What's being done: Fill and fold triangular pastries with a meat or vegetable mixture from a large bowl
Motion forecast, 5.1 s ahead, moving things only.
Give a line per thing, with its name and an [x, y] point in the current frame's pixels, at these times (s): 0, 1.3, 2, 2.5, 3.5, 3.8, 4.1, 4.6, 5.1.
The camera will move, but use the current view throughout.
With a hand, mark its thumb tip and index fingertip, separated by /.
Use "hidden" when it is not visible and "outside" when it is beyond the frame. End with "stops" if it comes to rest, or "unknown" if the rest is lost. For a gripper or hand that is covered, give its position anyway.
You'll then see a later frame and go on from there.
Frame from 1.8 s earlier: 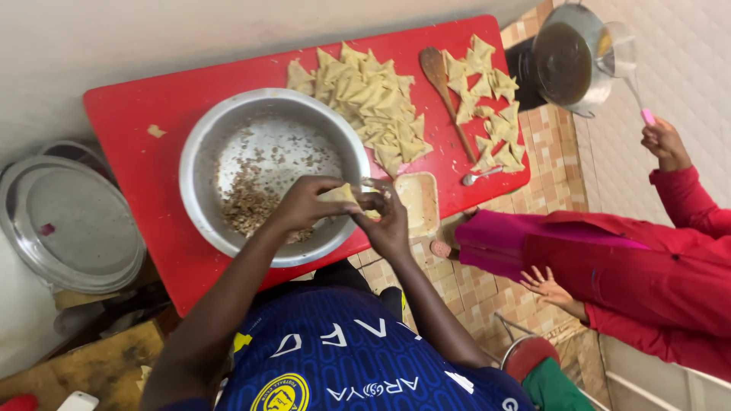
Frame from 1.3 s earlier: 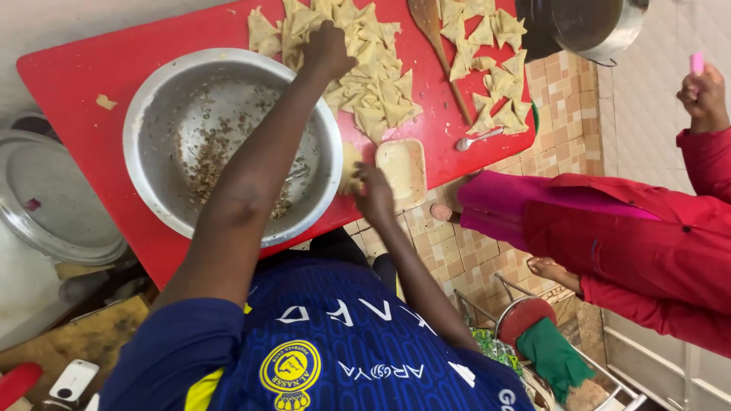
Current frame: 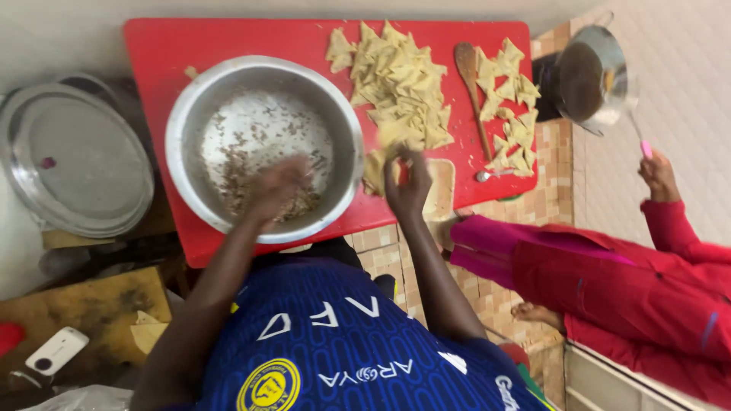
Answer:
pastry dough wrapper: [394, 137] [247, 187] [186, 167] [199, 155] [265, 175] [261, 163] [269, 169] [287, 186] [287, 177]
left hand: [299, 166]/[302, 159] [281, 185]/[276, 146] [221, 199]/[187, 145] [228, 187]/[194, 137] [286, 201]/[268, 138] [286, 185]/[273, 156] [298, 187]/[295, 159] [303, 216]/[305, 186] [308, 198]/[309, 183]
right hand: [388, 158]/[394, 146] [242, 157]/[245, 150] [309, 168]/[308, 161] [302, 169]/[306, 171] [287, 161]/[301, 135] [293, 172]/[293, 172] [300, 187]/[281, 152] [305, 149]/[310, 138] [303, 208]/[284, 167]

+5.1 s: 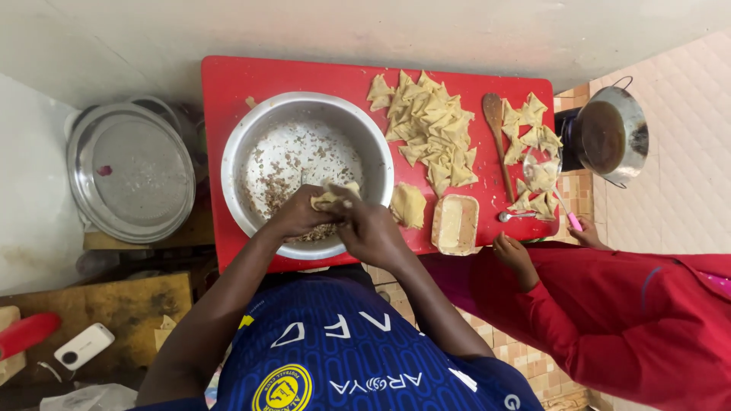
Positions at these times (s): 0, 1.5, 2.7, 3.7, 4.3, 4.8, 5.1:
pastry dough wrapper: [335, 198] [383, 192] [402, 196] [386, 126] stops
pastry dough wrapper: hidden hidden hidden [411, 198] [392, 194] [342, 186] [328, 196]
left hand: [347, 221]/[348, 207] [391, 197]/[389, 179] [412, 208]/[407, 180] [419, 180]/[415, 167] [382, 203]/[381, 179] [342, 193]/[321, 174] [331, 237]/[324, 181]
right hand: [345, 227]/[333, 188] [425, 247]/[438, 232] [396, 215]/[422, 196] [422, 199]/[423, 191] [407, 193]/[419, 181] [358, 191]/[368, 179] [340, 166]/[343, 159]

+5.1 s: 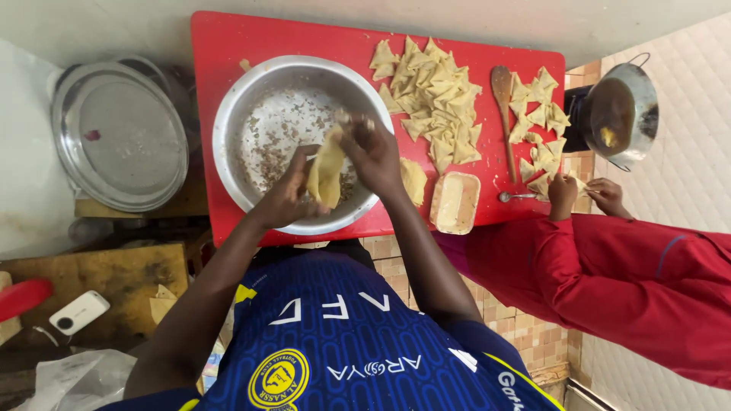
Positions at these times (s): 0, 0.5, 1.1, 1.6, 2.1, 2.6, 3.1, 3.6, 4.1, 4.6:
metal filling spoon: hidden hidden [308, 165] [332, 142] hidden hidden hidden hidden hidden hidden
pastry dough wrapper: [327, 169] [233, 163] [225, 142] [295, 149] [295, 164] [307, 156] [324, 145] [331, 155] [348, 171] [380, 179]
left hand: [330, 212]/[322, 152] [256, 186]/[226, 143] [256, 164]/[222, 125] [310, 176]/[293, 128] [308, 197]/[294, 148] [331, 185]/[317, 158] [341, 179]/[336, 157] [343, 185]/[342, 170] [360, 186]/[371, 164] [384, 182]/[382, 170]
right hand: [340, 136]/[344, 130] [305, 170]/[302, 159] [319, 167]/[322, 169] [351, 154]/[346, 149] [332, 194]/[334, 191] [339, 144]/[344, 149] [346, 177]/[327, 138] [341, 185]/[333, 152] [364, 188]/[367, 168] [428, 220]/[437, 209]

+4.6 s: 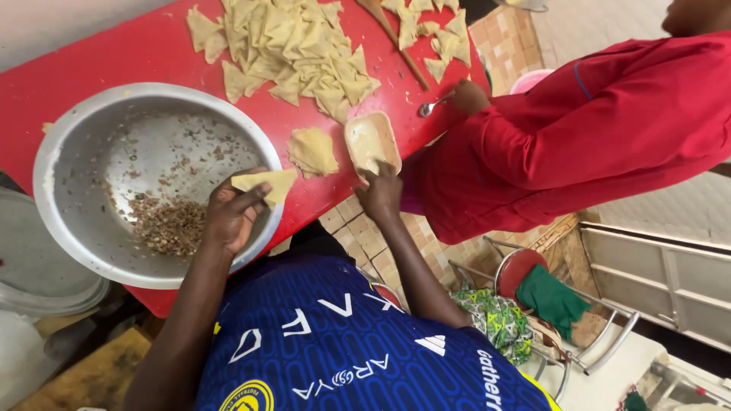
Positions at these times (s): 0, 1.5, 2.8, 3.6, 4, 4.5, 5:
pastry dough wrapper: [266, 184] [281, 174] [226, 80] stops
pastry dough wrapper: hidden [301, 148] [265, 145] [210, 192] [196, 227] [148, 235] [98, 248]
left hand: [270, 187]/[265, 172] [300, 184]/[290, 155] [268, 160]/[264, 130] [211, 193]/[183, 179] [245, 274]/[198, 198] [206, 245]/[157, 190] [150, 277]/[61, 218]
right hand: [354, 186]/[356, 171] [298, 186]/[312, 158] [286, 145]/[290, 132] [216, 190]/[215, 166] [169, 197]/[153, 178] [96, 206]/[82, 194] [240, 193]/[244, 191]

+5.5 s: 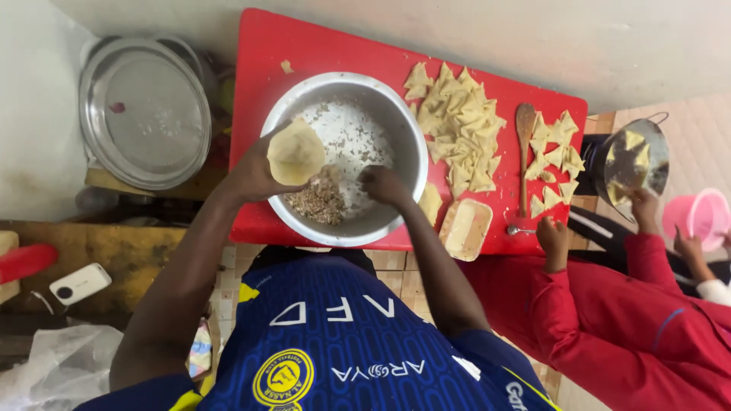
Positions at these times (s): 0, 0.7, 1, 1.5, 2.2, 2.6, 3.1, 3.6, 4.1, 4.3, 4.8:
metal filling spoon: [346, 176] [320, 172] [310, 170] stops
pastry dough wrapper: [296, 153] [340, 170] [355, 185] [357, 173] [369, 198] [416, 190] [402, 182] [413, 199] [414, 206] [410, 186] [426, 187]
left hand: [305, 196]/[294, 127] [346, 210]/[345, 146] [355, 222]/[364, 166] [367, 202]/[372, 178] [385, 232]/[404, 202] [413, 195]/[419, 182] [407, 188]/[404, 178] [415, 205]/[416, 190] [413, 217]/[419, 192] [406, 194]/[408, 177] [416, 195]/[416, 178]
right hand: [363, 185]/[362, 184] [386, 184]/[384, 183] [370, 168]/[387, 158] [383, 205]/[375, 164] [385, 209]/[385, 200] [426, 206]/[442, 196] [436, 249]/[448, 237] [465, 230]/[488, 226] [412, 231]/[437, 205] [394, 211]/[424, 191] [439, 202]/[463, 190]

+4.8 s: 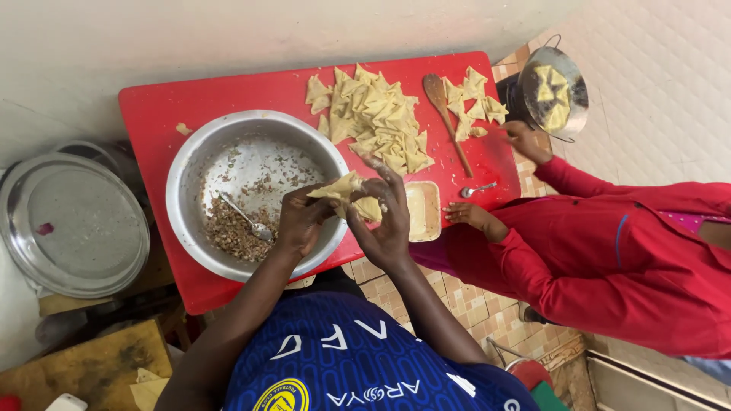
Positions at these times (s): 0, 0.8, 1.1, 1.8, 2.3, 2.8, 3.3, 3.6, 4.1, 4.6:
pastry dough wrapper: [339, 190] [352, 193] [366, 172] [349, 121] [328, 124] stops
pastry dough wrapper: hidden hidden hidden [364, 195] [369, 196] [368, 166] [369, 204] [362, 197] [396, 152] [372, 206]
left hand: [341, 199]/[336, 183] [347, 192]/[338, 173] [379, 169]/[368, 168] [361, 127]/[352, 115] [356, 213]/[355, 203] [375, 198]/[380, 175] [380, 276]/[376, 259] [380, 260]/[377, 230] [380, 204]/[383, 183] [335, 190]/[338, 167]
right hand: [346, 201]/[357, 182] [346, 208]/[369, 182] [393, 209]/[412, 185] [376, 214]/[369, 194] [384, 184]/[386, 174] [387, 187]/[393, 177] [375, 214]/[378, 214] [372, 202]/[370, 196] [393, 182]/[396, 167] [374, 182]/[374, 172]

